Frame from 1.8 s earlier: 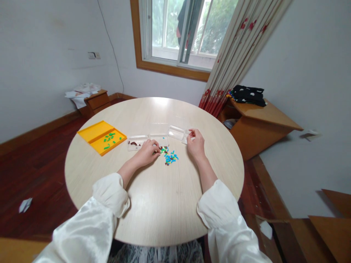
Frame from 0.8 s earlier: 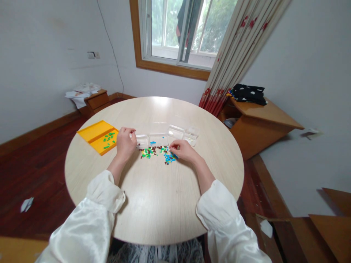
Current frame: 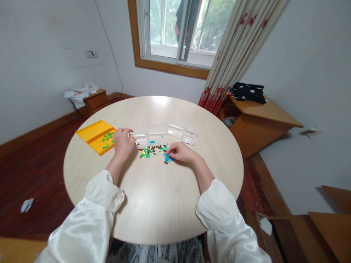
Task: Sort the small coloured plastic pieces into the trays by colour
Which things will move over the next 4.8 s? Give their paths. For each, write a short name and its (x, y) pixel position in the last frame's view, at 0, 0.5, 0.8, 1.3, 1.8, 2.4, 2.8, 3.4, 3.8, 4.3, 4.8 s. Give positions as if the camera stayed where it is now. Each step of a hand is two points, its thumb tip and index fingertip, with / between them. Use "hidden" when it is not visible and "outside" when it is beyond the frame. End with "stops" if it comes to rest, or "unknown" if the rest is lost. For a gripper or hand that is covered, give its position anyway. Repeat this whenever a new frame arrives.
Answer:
small blue plastic piece: hidden hidden (168, 152) (168, 153) (164, 148) (162, 146) (155, 141) hidden hidden hidden hidden
left hand: (130, 135)/(134, 133) (131, 135)/(135, 133) (130, 133)/(134, 132) (133, 132)/(137, 130) (163, 151)/(163, 150) (160, 146)/(161, 147) (154, 142)/(155, 143) (150, 141)/(152, 140) (150, 141)/(151, 139) (150, 141)/(151, 139) (159, 147)/(162, 146)
right hand: (170, 155)/(166, 156) (170, 155)/(167, 155) (172, 155)/(167, 156) (171, 156)/(167, 156) (166, 151)/(165, 152) (165, 148)/(164, 149) (167, 157)/(168, 158) (169, 156)/(169, 159) (170, 160)/(167, 159) (169, 160)/(166, 160) (167, 152)/(167, 155)

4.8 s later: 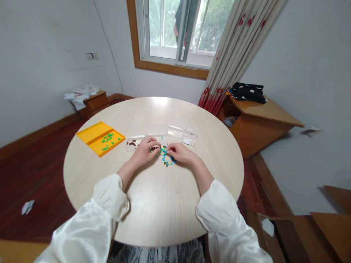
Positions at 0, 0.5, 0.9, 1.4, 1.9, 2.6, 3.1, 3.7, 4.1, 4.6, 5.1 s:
small blue plastic piece: (166, 151) (164, 150) (163, 149) (154, 143) hidden hidden hidden hidden hidden hidden hidden
small blue plastic piece: hidden hidden hidden hidden (164, 155) (164, 147) (160, 147) (153, 143) hidden hidden hidden
small blue plastic piece: hidden hidden hidden hidden hidden hidden hidden (162, 160) (162, 154) (162, 149) (153, 144)
left hand: (159, 148)/(161, 146) (162, 151)/(163, 151) (159, 149)/(160, 150) (151, 143)/(151, 144) (150, 143)/(151, 144) (159, 148)/(160, 148) (158, 146)/(158, 148) (150, 142)/(152, 142) (156, 146)/(158, 147) (162, 150)/(161, 152) (152, 144)/(152, 146)
right hand: (167, 152)/(167, 156) (165, 151)/(165, 154) (167, 150)/(163, 151) (167, 156)/(165, 156) (167, 157)/(165, 157) (166, 150)/(165, 150) (164, 151)/(163, 151) (165, 161)/(163, 161) (164, 154)/(162, 155) (163, 149)/(160, 149) (170, 152)/(168, 152)

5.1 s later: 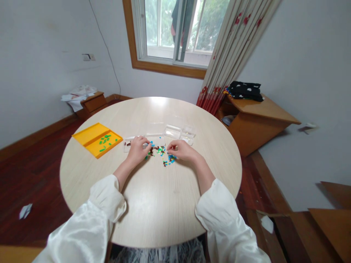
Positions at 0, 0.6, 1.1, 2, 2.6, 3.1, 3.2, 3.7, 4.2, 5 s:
small blue plastic piece: hidden (170, 158) (168, 151) (161, 149) (151, 143) hidden hidden hidden hidden hidden
small blue plastic piece: hidden hidden hidden hidden hidden hidden hidden (169, 146) (162, 147) (151, 143)
left hand: (151, 144)/(151, 146) (148, 143)/(148, 145) (154, 145)/(154, 145) (161, 151)/(161, 151) (149, 144)/(152, 143) (148, 143)/(151, 140) (148, 143)/(150, 140) (148, 143)/(149, 140) (160, 149)/(161, 147) (149, 143)/(150, 143)
right hand: (168, 152)/(166, 153) (171, 158)/(169, 159) (169, 150)/(168, 152) (162, 148)/(162, 152) (172, 157)/(171, 157) (171, 149)/(170, 151) (170, 147)/(170, 149) (170, 146)/(168, 146) (164, 149)/(165, 148) (175, 149)/(169, 149)

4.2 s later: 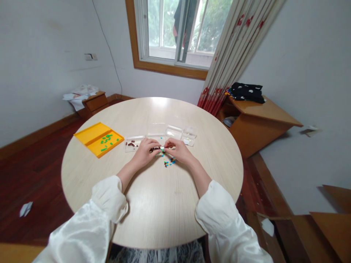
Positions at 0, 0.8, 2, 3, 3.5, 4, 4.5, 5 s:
small blue plastic piece: (162, 148) (151, 143) hidden hidden hidden hidden hidden hidden
small blue plastic piece: hidden hidden hidden (167, 152) (162, 147) (161, 148) (153, 144) hidden
left hand: (161, 150)/(161, 147) (150, 143)/(151, 143) (161, 149)/(163, 149) (149, 142)/(152, 143) (162, 150)/(161, 148) (161, 148)/(160, 149) (150, 142)/(151, 143) (150, 142)/(151, 142)
right hand: (164, 149)/(165, 148) (175, 150)/(169, 149) (165, 148)/(163, 151) (169, 153)/(168, 154) (163, 146)/(162, 150) (161, 146)/(160, 150) (169, 150)/(164, 151) (167, 148)/(165, 150)

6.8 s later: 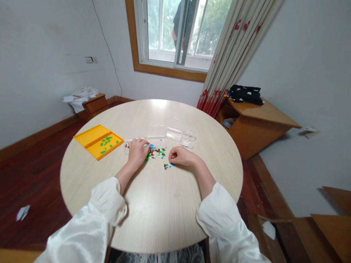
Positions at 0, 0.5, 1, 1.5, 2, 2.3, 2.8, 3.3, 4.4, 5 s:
left hand: (149, 145)/(150, 146) (150, 144)/(151, 146) (160, 152)/(159, 152) (159, 151)/(160, 152) (155, 147)/(156, 149) (156, 148)/(157, 150) (156, 148)/(157, 150) (156, 148)/(157, 150) (155, 147)/(156, 150) (153, 151)/(151, 155)
right hand: (172, 161)/(170, 164) (172, 157)/(169, 159) (169, 150)/(165, 151) (168, 148)/(164, 147) (166, 150)/(162, 149) (163, 157)/(159, 157) (163, 158)/(160, 159) (177, 139)/(176, 140) (163, 155)/(160, 155) (164, 150)/(162, 152)

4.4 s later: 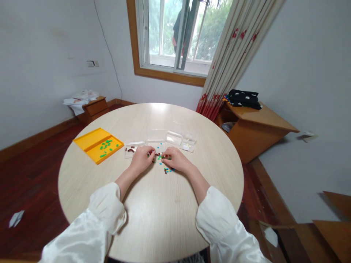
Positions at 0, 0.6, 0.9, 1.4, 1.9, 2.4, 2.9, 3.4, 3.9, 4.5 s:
small white plastic piece: hidden (162, 154) (180, 141) (188, 140) hidden hidden hidden hidden hidden hidden
small white plastic piece: hidden hidden hidden hidden hidden hidden hidden (152, 163) (174, 142) (191, 135)
left hand: (155, 151)/(155, 154) (153, 155)/(150, 159) (152, 162)/(150, 162) (149, 162)/(149, 163) (148, 163)/(147, 163) (147, 163)/(148, 164) (147, 162)/(148, 164) (148, 161)/(148, 164) (148, 156)/(148, 158) (151, 149)/(151, 152)
right hand: (162, 160)/(160, 159) (163, 155)/(161, 156) (181, 142)/(179, 142) (189, 141)/(186, 138) (183, 142)/(180, 140) (154, 162)/(151, 162) (153, 165)/(151, 166) (153, 164)/(151, 166) (174, 143)/(171, 144) (192, 138)/(189, 134)

